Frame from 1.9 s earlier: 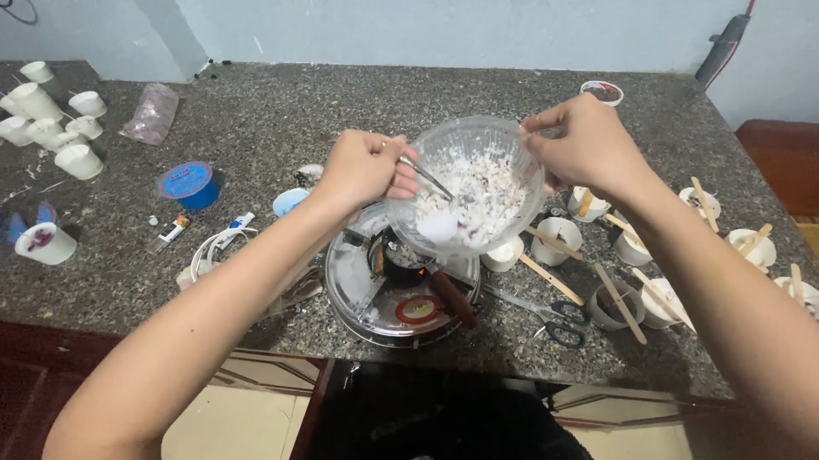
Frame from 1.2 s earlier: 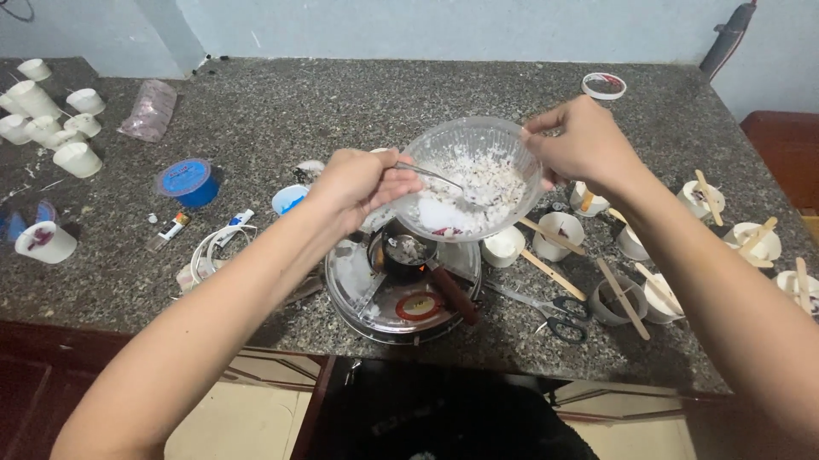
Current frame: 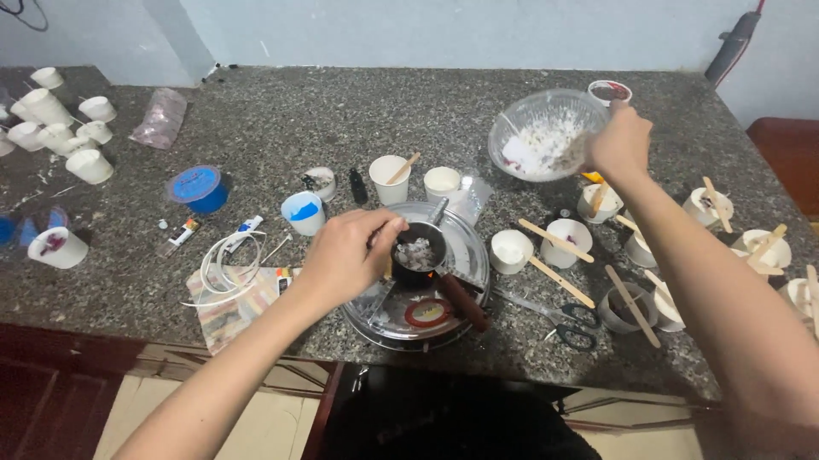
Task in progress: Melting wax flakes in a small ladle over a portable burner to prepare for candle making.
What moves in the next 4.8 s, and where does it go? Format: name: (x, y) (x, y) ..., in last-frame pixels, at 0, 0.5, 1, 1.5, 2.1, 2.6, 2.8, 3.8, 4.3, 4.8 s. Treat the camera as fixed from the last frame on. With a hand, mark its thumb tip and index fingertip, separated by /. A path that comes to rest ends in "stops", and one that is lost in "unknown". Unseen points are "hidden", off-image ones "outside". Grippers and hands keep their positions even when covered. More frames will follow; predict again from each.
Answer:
clear plastic bowl of wax flakes: (548, 135) (522, 167) stops
metal spoon: (394, 235) hidden hidden hidden hidden hidden hidden hidden hidden (375, 251)
left hand: (399, 223)/(400, 235) (412, 225)/(416, 230) (399, 223)/(407, 236) (379, 210)/(389, 226) (379, 221)/(392, 223) (392, 254)/(407, 251) (375, 236)/(388, 237) (384, 247)/(399, 253) (377, 239)/(385, 251) (298, 256)/(288, 231)
right hand: (600, 147)/(608, 113) (555, 162)/(570, 158) (459, 320)/(476, 327) (485, 302)/(490, 294) (473, 311)/(487, 299) (462, 322)/(477, 314) (469, 315)/(482, 301) (478, 291)/(497, 274) (480, 296)/(496, 281) (459, 328)/(496, 289)

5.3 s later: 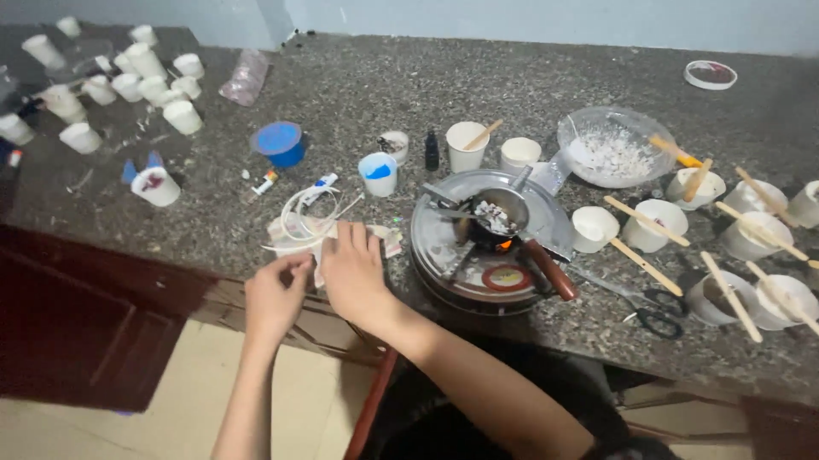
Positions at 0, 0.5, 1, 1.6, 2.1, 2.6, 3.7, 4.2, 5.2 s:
metal spoon: (456, 213) (456, 213) (456, 213) (456, 213) (456, 213) (475, 211) hidden hidden hidden
small metal ladle with wooden handle: (499, 212) (499, 212) (499, 212) (499, 212) (499, 212) (493, 223) (505, 210) (504, 206) (507, 197)
left hand: (303, 262)/(310, 257) (308, 277)/(313, 269) (313, 290)/(324, 263) (331, 284)/(356, 217) (427, 199)/(403, 169) (480, 192)/(477, 200) (496, 198)/(501, 206) (500, 198)/(497, 223) (498, 182)/(502, 199)
right hand: (331, 265)/(335, 252) (317, 263)/(322, 258) (317, 301)/(325, 289) (360, 346)/(348, 266) (534, 299)/(558, 286) (567, 275)/(583, 268) (600, 205)/(596, 186) (602, 201)/(597, 187) (606, 198)/(600, 183)

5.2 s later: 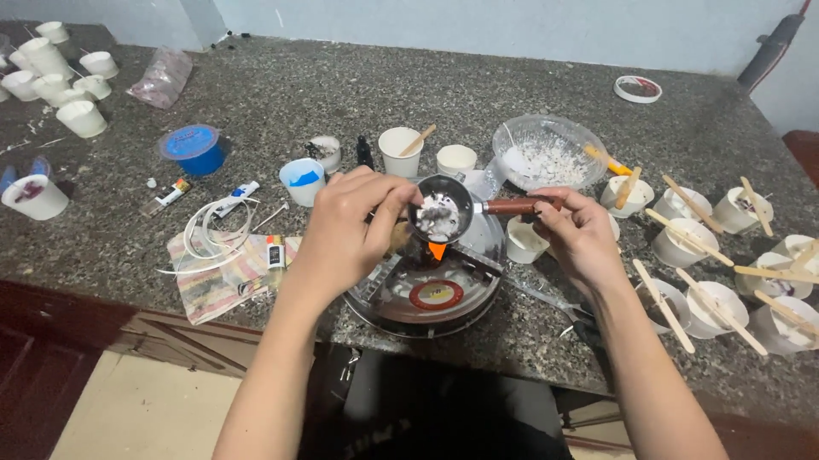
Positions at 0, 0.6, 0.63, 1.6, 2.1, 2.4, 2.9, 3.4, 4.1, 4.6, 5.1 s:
metal spoon: hidden (420, 201) (423, 206) (411, 194) (406, 189) (407, 194) (426, 186) (382, 185) (386, 178) (389, 185) (396, 200)
small metal ladle with wooden handle: (440, 208) (438, 211) (438, 212) (441, 208) (452, 186) (454, 189) (455, 186) (431, 185) (444, 178) (438, 186) (447, 205)
left hand: (410, 188)/(420, 208) (410, 182)/(422, 198) (413, 184)/(426, 199) (419, 194)/(430, 206) (381, 171)/(403, 183) (387, 177)/(398, 172) (402, 172)/(421, 182) (356, 161)/(374, 165) (346, 154)/(372, 169) (349, 149)/(382, 171) (361, 158)/(386, 184)
right hand: (538, 207)/(533, 193) (537, 210)/(532, 194) (536, 210)/(530, 194) (540, 208)/(535, 191) (556, 202)/(560, 188) (557, 202)/(564, 187) (555, 203)/(565, 186) (533, 196)/(544, 173) (542, 164)/(545, 141) stops

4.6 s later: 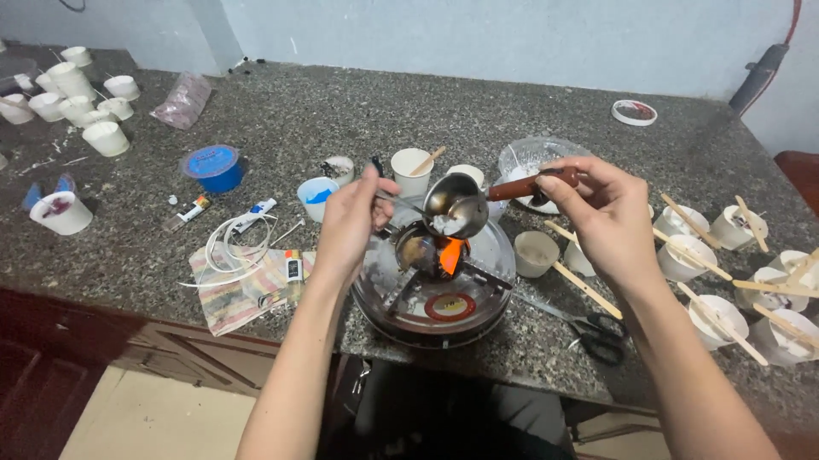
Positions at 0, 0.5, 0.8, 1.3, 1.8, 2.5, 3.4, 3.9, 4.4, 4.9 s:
metal spoon: (407, 204) (414, 217) (408, 202) (407, 206) (411, 208) (422, 208) (417, 219) (437, 236) (438, 242) (429, 234)
small metal ladle with wooden handle: (456, 206) (464, 222) (460, 207) (453, 214) (456, 207) (451, 221) (441, 238) stops
left hand: (368, 171)/(398, 191) (379, 179)/(402, 202) (371, 177)/(396, 199) (371, 174)/(394, 197) (369, 171)/(394, 196) (392, 181)/(409, 207) (400, 185)/(416, 216) (415, 196)/(436, 227) (419, 197)/(431, 233) (437, 214)/(439, 244)
right hand: (540, 179)/(541, 162) (543, 182)/(544, 165) (543, 175)/(541, 164) (529, 165)/(526, 154) (539, 170)/(538, 158) (549, 226)/(541, 211) (534, 252)/(527, 237) (534, 258)/(530, 241) stops

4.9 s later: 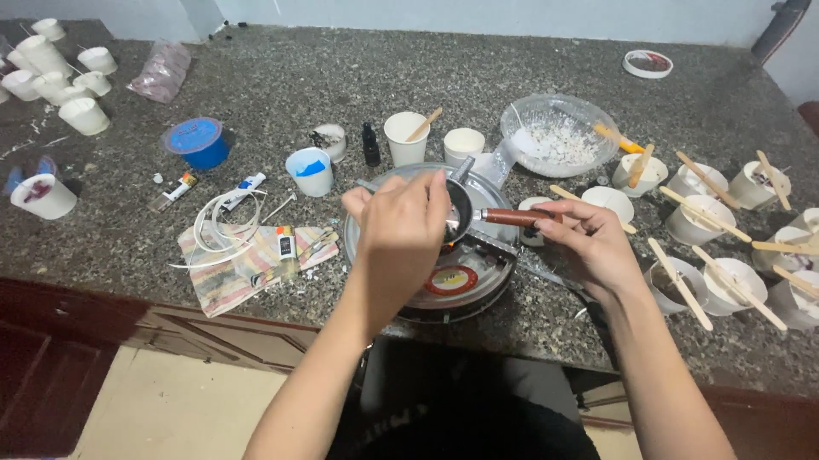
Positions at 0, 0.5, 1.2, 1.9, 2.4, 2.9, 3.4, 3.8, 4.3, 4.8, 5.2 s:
small metal ladle with wooden handle: (444, 211) (442, 207) (457, 195) stops
left hand: (435, 180)/(439, 213) (413, 166)/(413, 194) (421, 193)/(424, 211) (424, 198)/(427, 214) (412, 180)/(421, 196) (415, 190)/(419, 201) (418, 208)/(420, 217) (422, 205)/(423, 220) (425, 207)/(423, 218) (426, 211)/(421, 222) (434, 213)/(426, 227)
right hand: (539, 228)/(537, 209) (541, 219)/(540, 202) (558, 207)/(560, 186) (558, 208)/(561, 187) (557, 210)/(562, 188) (556, 210)/(561, 187) (563, 207)/(566, 186) stops

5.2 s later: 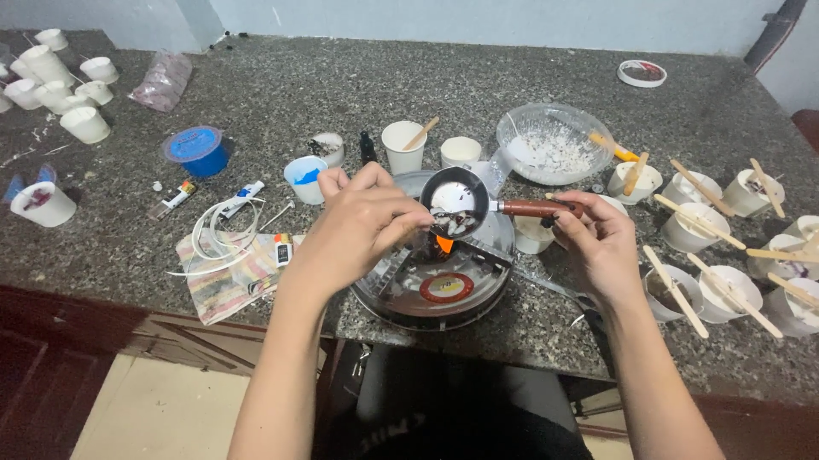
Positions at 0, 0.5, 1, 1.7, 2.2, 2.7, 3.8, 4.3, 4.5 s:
metal spoon: (438, 218) (435, 201) (437, 199) (435, 214) (422, 196) (408, 175) (423, 189) (409, 205) (410, 195)
small metal ladle with wooden handle: (456, 202) (456, 200) (452, 202) (453, 198) (441, 213) (453, 188) (477, 188) (464, 201) (463, 192)
left hand: (432, 220)/(424, 233) (424, 204)/(425, 213) (429, 201)/(436, 207) (420, 206)/(424, 224) (442, 217)/(439, 221) (377, 166)/(408, 172) (392, 161)/(415, 185) (379, 167)/(402, 189) (378, 165)/(402, 184)
right hand: (562, 215)/(562, 196) (561, 215)/(563, 195) (558, 218)/(559, 198) (556, 213)/(557, 193) (547, 221)/(546, 203) (561, 214)/(564, 195) (585, 177)/(587, 162) (563, 146)/(563, 143) (556, 151)/(557, 143)

